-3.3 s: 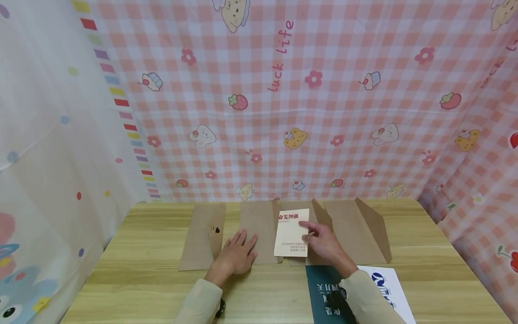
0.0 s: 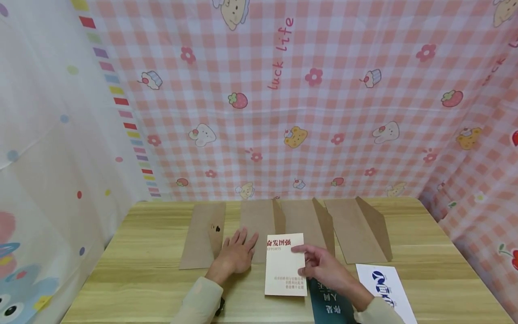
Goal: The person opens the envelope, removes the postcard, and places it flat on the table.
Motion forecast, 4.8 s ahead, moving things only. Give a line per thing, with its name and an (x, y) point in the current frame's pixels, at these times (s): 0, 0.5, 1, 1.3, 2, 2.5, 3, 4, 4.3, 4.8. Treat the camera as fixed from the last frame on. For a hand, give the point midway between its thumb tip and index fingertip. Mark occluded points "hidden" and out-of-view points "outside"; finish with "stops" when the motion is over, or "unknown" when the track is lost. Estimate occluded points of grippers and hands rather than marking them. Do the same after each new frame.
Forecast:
cream postcard with red lettering: (286, 264) (283, 276) (280, 285) (280, 286) (276, 292) (275, 296) (275, 296) stops
right hand: (291, 256) (288, 265) (286, 271) (286, 274) (283, 280) (281, 283) (280, 282) (278, 281) (278, 280) (276, 277)

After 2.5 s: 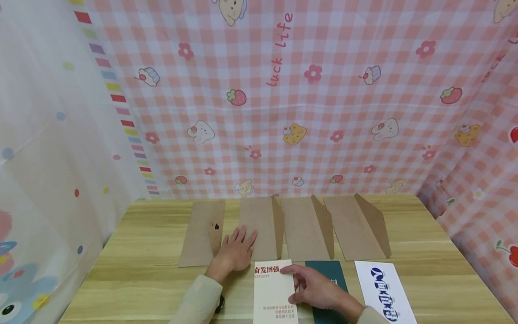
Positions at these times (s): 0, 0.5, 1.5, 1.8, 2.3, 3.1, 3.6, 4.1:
right hand: (281, 280) (279, 279) (278, 278) (277, 277) (275, 275) (273, 264) (267, 255) (262, 248)

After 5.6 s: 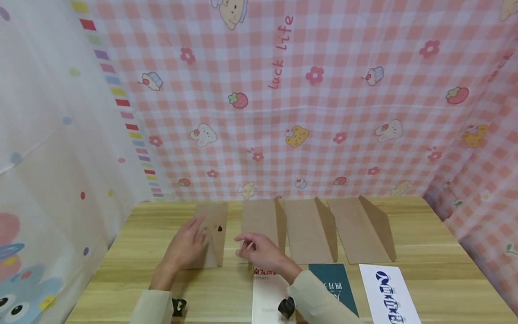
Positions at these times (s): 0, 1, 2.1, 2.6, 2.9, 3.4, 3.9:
left hand: (206, 220) (203, 234) (205, 233) unknown
right hand: (235, 243) (221, 241) (217, 243) (218, 243) (219, 244) (220, 243) (225, 240)

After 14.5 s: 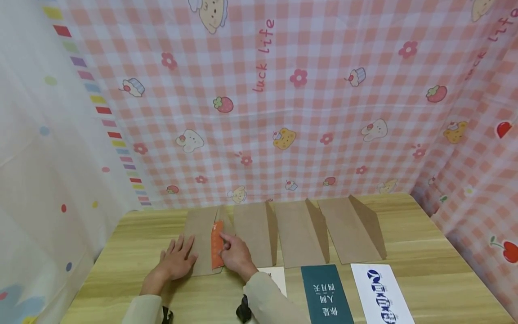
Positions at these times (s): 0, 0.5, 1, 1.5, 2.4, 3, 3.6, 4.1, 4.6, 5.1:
right hand: (221, 238) (220, 239) (221, 239) (222, 239) (223, 239) (224, 239) (227, 238) (229, 238) stops

